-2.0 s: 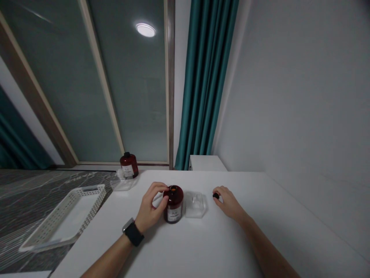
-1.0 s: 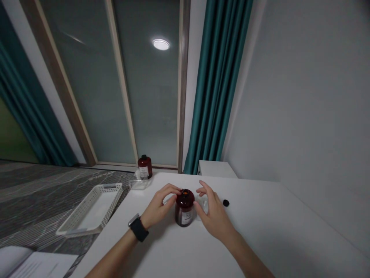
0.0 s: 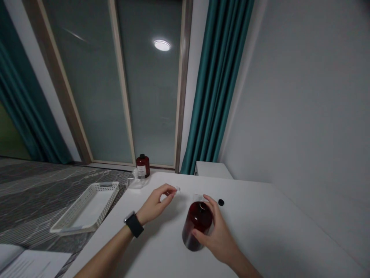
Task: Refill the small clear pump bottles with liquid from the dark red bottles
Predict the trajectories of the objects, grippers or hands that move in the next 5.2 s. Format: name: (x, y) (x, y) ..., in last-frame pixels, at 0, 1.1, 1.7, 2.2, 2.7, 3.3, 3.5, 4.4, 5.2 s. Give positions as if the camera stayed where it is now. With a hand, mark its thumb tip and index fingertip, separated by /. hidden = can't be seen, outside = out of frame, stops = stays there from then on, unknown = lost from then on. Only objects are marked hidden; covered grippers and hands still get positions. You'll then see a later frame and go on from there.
dark red bottle: (197, 225) (214, 214) (205, 201) (206, 203) (205, 203) (211, 205) (209, 205) (200, 210) (201, 207)
small clear square bottle: (198, 198) (190, 209) (184, 206) (185, 207) (185, 207) (186, 207) (185, 207) (180, 208) (180, 211)
left hand: (175, 193)/(177, 193) (185, 218)/(187, 195) (181, 216)/(181, 193) (181, 216)/(181, 194) (181, 216)/(181, 195) (183, 218)/(182, 197) (183, 219)/(181, 198) (182, 220)/(182, 195) (185, 223)/(184, 197)
right hand: (195, 231)/(203, 197) (214, 219)/(217, 196) (203, 204)/(211, 185) (203, 203)/(212, 185) (200, 204)/(208, 187) (206, 211)/(212, 191) (204, 212)/(210, 191) (199, 222)/(197, 194) (202, 215)/(193, 192)

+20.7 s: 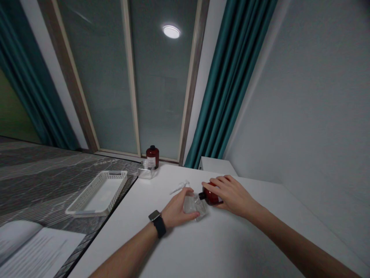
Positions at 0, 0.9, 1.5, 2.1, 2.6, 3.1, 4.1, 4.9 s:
left hand: (197, 215)/(194, 193) (197, 214)/(194, 194) (197, 214)/(194, 194) (196, 214)/(194, 193) (196, 214)/(194, 195) (194, 215)/(192, 196) (195, 222)/(199, 203) (196, 224)/(198, 194)
right hand: (213, 202)/(203, 186) (213, 202)/(202, 185) (214, 203)/(202, 185) (213, 202)/(202, 184) (212, 200)/(203, 181) (213, 194)/(219, 178) (203, 219)/(204, 195) (231, 202)/(220, 195)

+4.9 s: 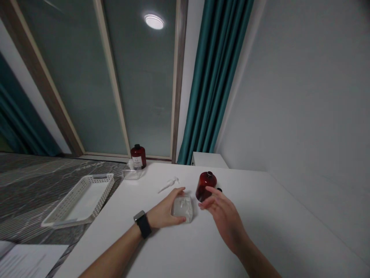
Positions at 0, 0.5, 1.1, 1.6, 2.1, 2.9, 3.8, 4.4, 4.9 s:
dark red bottle: (206, 186) (206, 187) (203, 187) (202, 194) (205, 192) (205, 187) (203, 183) stops
small clear square bottle: (183, 208) (183, 208) (183, 207) (185, 207) (184, 202) (183, 200) stops
left hand: (184, 220)/(186, 190) (186, 223)/(186, 198) (187, 219)/(183, 198) (189, 218)/(185, 198) (189, 213)/(184, 193) (189, 210)/(183, 191) stops
right hand: (216, 195)/(205, 189) (202, 185)/(209, 171) (199, 195)/(203, 175) (199, 201)/(192, 185) (199, 200)/(190, 186) (198, 196)/(188, 182) (196, 193)/(186, 181) stops

